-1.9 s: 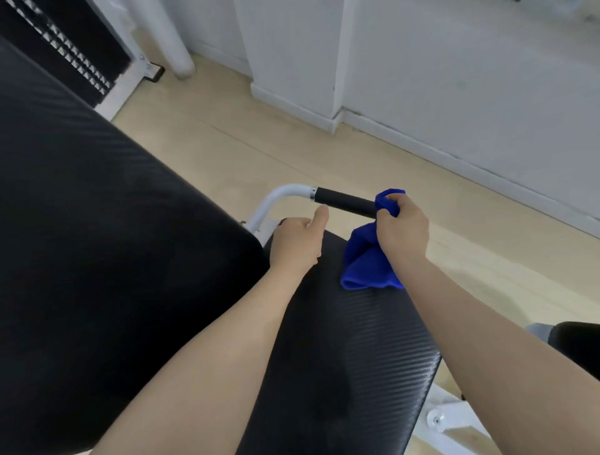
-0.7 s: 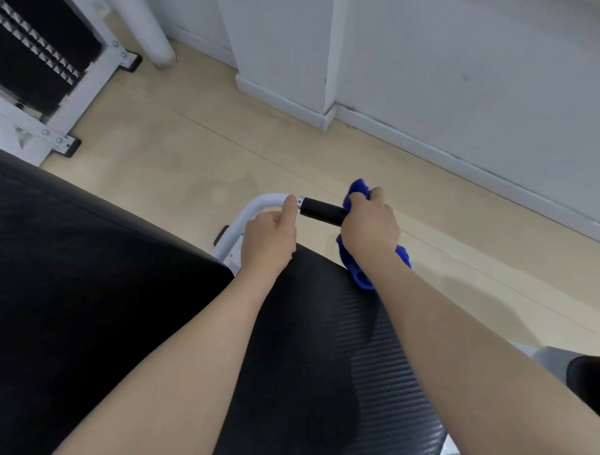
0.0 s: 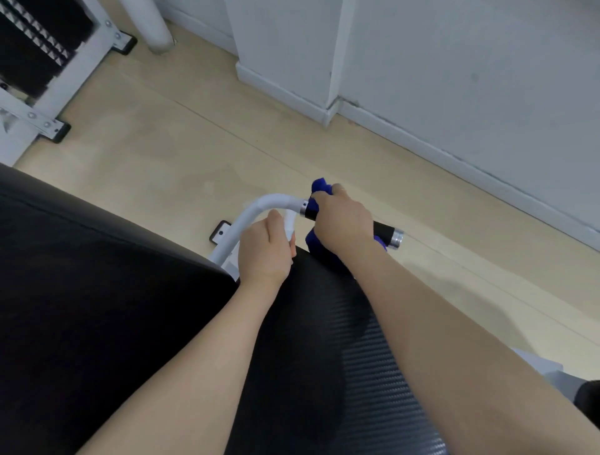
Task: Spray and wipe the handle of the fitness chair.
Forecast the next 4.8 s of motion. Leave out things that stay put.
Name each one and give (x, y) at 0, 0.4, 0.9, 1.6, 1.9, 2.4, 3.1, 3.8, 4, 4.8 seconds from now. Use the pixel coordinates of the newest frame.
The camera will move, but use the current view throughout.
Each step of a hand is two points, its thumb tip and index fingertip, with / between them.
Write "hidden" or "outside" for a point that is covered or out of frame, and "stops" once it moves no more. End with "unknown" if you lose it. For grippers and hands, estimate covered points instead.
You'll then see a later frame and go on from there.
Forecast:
blue cloth: (321, 230) (320, 242) (326, 245) (298, 208) (328, 221) (352, 227) (333, 229) (374, 219) (331, 222) (325, 291)
small clear spray bottle with white nozzle: (289, 235) (288, 236) (296, 237) (277, 239) (284, 240) (285, 242) (283, 242) (288, 242) (290, 241) (254, 381)
left hand: (271, 214)/(287, 244) (275, 218)/(288, 248) (285, 219)/(295, 249) (260, 214)/(282, 238) (267, 215)/(286, 243) (270, 217)/(286, 246) (270, 218)/(285, 246) (284, 216)/(289, 249) (277, 218)/(291, 253) (256, 301)/(272, 367)
right hand: (328, 218)/(321, 205) (329, 210)/(327, 207) (335, 210)/(335, 212) (300, 223)/(306, 202) (339, 227)/(346, 206) (351, 234)/(366, 219) (325, 229)/(340, 224) (313, 212)/(320, 198) (326, 225)/(343, 208) (326, 268)/(314, 238)

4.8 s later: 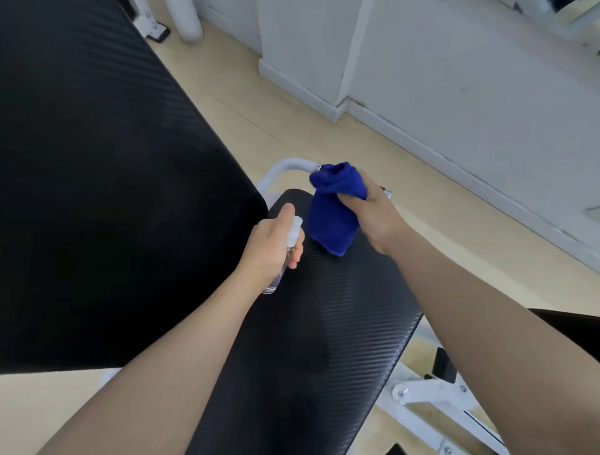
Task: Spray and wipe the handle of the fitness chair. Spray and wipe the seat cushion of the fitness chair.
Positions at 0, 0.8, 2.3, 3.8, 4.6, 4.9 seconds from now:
blue cloth: (334, 208) (341, 311) (323, 299) (372, 289) (308, 217) (314, 293)
small clear spray bottle with white nozzle: (286, 253) hidden (259, 335) (235, 306) (230, 297) (223, 302)
left hand: (290, 204)/(298, 244) (257, 305)/(242, 340) (269, 321)/(256, 345) (244, 293)/(238, 310) (234, 285)/(235, 303) (228, 292)/(232, 301)
right hand: (336, 192)/(329, 171) (339, 267)/(344, 274) (313, 322)/(311, 297) (321, 278)/(310, 255) (314, 213)/(309, 199) (259, 284)/(254, 261)

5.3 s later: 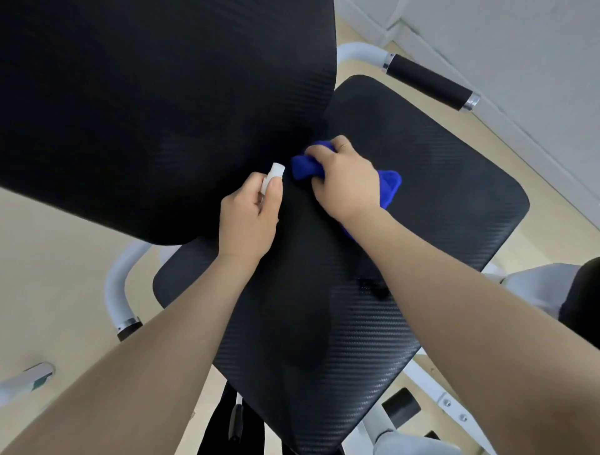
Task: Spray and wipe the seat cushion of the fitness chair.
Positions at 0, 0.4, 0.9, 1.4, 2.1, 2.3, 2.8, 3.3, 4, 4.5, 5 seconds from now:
blue cloth: (383, 187) (354, 199) (387, 212) (416, 237) (447, 228) (444, 238) (398, 241) (346, 240) (343, 219) (301, 258) (249, 273)
small clear spray bottle with white nozzle: (266, 188) (254, 218) (283, 243) (313, 278) (379, 250) (387, 235) (376, 240) (270, 264) (187, 275) (137, 297) (112, 322)
left hand: (276, 174)/(274, 199) (264, 202)/(258, 228) (293, 229)/(279, 255) (333, 273)/(300, 287) (400, 244)/(358, 259) (405, 226)/(370, 243) (373, 216)/(366, 233) (258, 240)/(266, 263) (170, 256)/(179, 288) (116, 278)/(123, 315) (81, 304)/(109, 330)
right hand: (320, 171)/(310, 147) (345, 172)/(328, 146) (383, 202)/(363, 181) (415, 235)/(396, 212) (453, 238)/(442, 217) (445, 257)/(432, 237) (401, 273)/(390, 251) (349, 271)/(333, 244) (303, 194)/(299, 172) (243, 243)/(239, 225) (189, 265)/(182, 238)

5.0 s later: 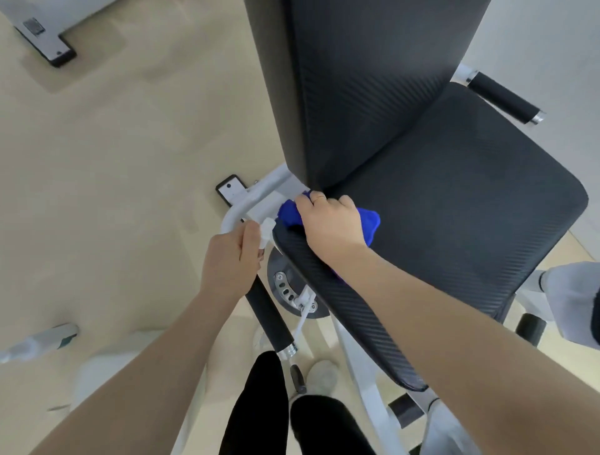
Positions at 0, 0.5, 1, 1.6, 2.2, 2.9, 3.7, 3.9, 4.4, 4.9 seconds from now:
blue cloth: (366, 224) (405, 219) (455, 232) (462, 268) (514, 294) (488, 265) (387, 366) (429, 301) (425, 291) (381, 285)
small clear spray bottle with white nozzle: (263, 244) (316, 269) (367, 289) (416, 303) (381, 295) (386, 361) (363, 362) (348, 351) (315, 298) (294, 277)
left hand: (250, 222)/(252, 253) (304, 247)/(301, 279) (381, 262)/(356, 295) (436, 270)/(411, 314) (398, 244)/(391, 280) (405, 300)/(395, 346) (382, 316)/(366, 346) (365, 305)/(345, 341) (332, 288)/(323, 288) (312, 269)/(285, 239)
right hand: (313, 212)/(306, 190) (413, 216)/(397, 195) (460, 224)/(450, 203) (464, 273)/(459, 254) (522, 269)/(512, 251) (495, 270)/(495, 254) (392, 392)/(391, 367) (431, 291)/(430, 269) (423, 270)/(427, 265) (400, 294)/(372, 269)

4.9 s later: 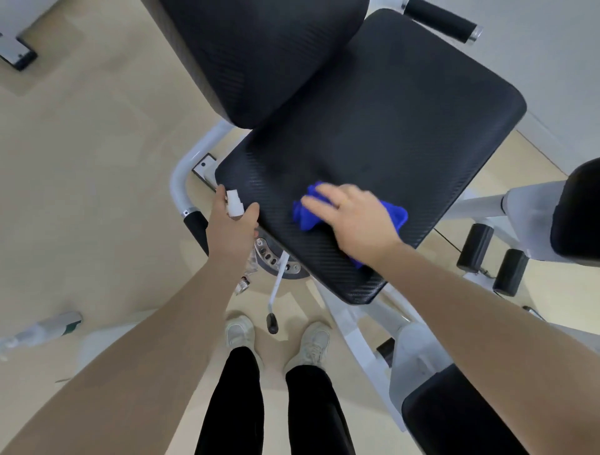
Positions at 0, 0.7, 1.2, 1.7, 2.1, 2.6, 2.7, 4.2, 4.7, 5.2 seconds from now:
blue cloth: (321, 212) (298, 149) (324, 165) (287, 177) (309, 136) (340, 134) (348, 131) (292, 180) (322, 201) (370, 244)
small clear spray bottle with white nozzle: (238, 216) (226, 192) (212, 208) (208, 203) (229, 213) (240, 195) (239, 197) (218, 222) (237, 237) (263, 238)
left hand: (252, 205)/(226, 181) (240, 186)/(239, 161) (217, 171)/(219, 174) (182, 150)/(217, 174) (214, 168)/(237, 186) (227, 170)/(226, 162) (227, 171)/(229, 166) (177, 176)/(217, 188) (208, 193)/(236, 210) (247, 190)/(260, 218)
right hand: (337, 216)/(312, 198) (303, 145)/(289, 126) (287, 138)/(277, 119) (237, 172)/(222, 157) (316, 123)/(301, 110) (350, 129)/(332, 115) (363, 123)/(348, 107) (241, 184)/(221, 176) (279, 214)/(262, 221) (322, 235)/(301, 228)

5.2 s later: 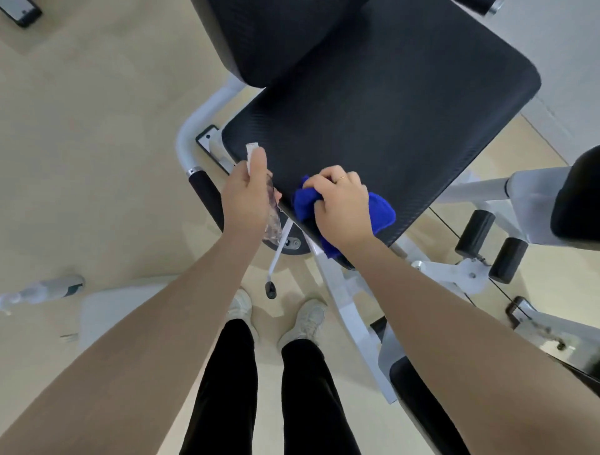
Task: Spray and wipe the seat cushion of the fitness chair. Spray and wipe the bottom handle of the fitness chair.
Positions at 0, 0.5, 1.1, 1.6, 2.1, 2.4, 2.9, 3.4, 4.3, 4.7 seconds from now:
blue cloth: (373, 212) (401, 190) (389, 192) (408, 184) (346, 185) (287, 216) (261, 211) (228, 218) (222, 215) (234, 228)
small clear spray bottle with white nozzle: (268, 197) (306, 203) (348, 209) (370, 202) (310, 206) (210, 238) (201, 233) (190, 245) (176, 199) (179, 200)
left hand: (255, 147)/(267, 177) (309, 167)/(321, 165) (373, 159)/(359, 202) (399, 149)/(383, 192) (319, 171)/(310, 211) (219, 197)/(210, 233) (210, 215)/(197, 234) (199, 223)/(191, 246) (190, 172)/(187, 174) (192, 171)/(188, 171)
right hand: (327, 201)/(306, 194) (413, 184)/(401, 169) (405, 194)/(392, 180) (429, 182)/(408, 169) (361, 171)/(342, 159) (295, 200)/(275, 195) (267, 197)/(254, 192) (235, 205)/(227, 195) (214, 174)/(227, 187) (237, 187)/(234, 205)

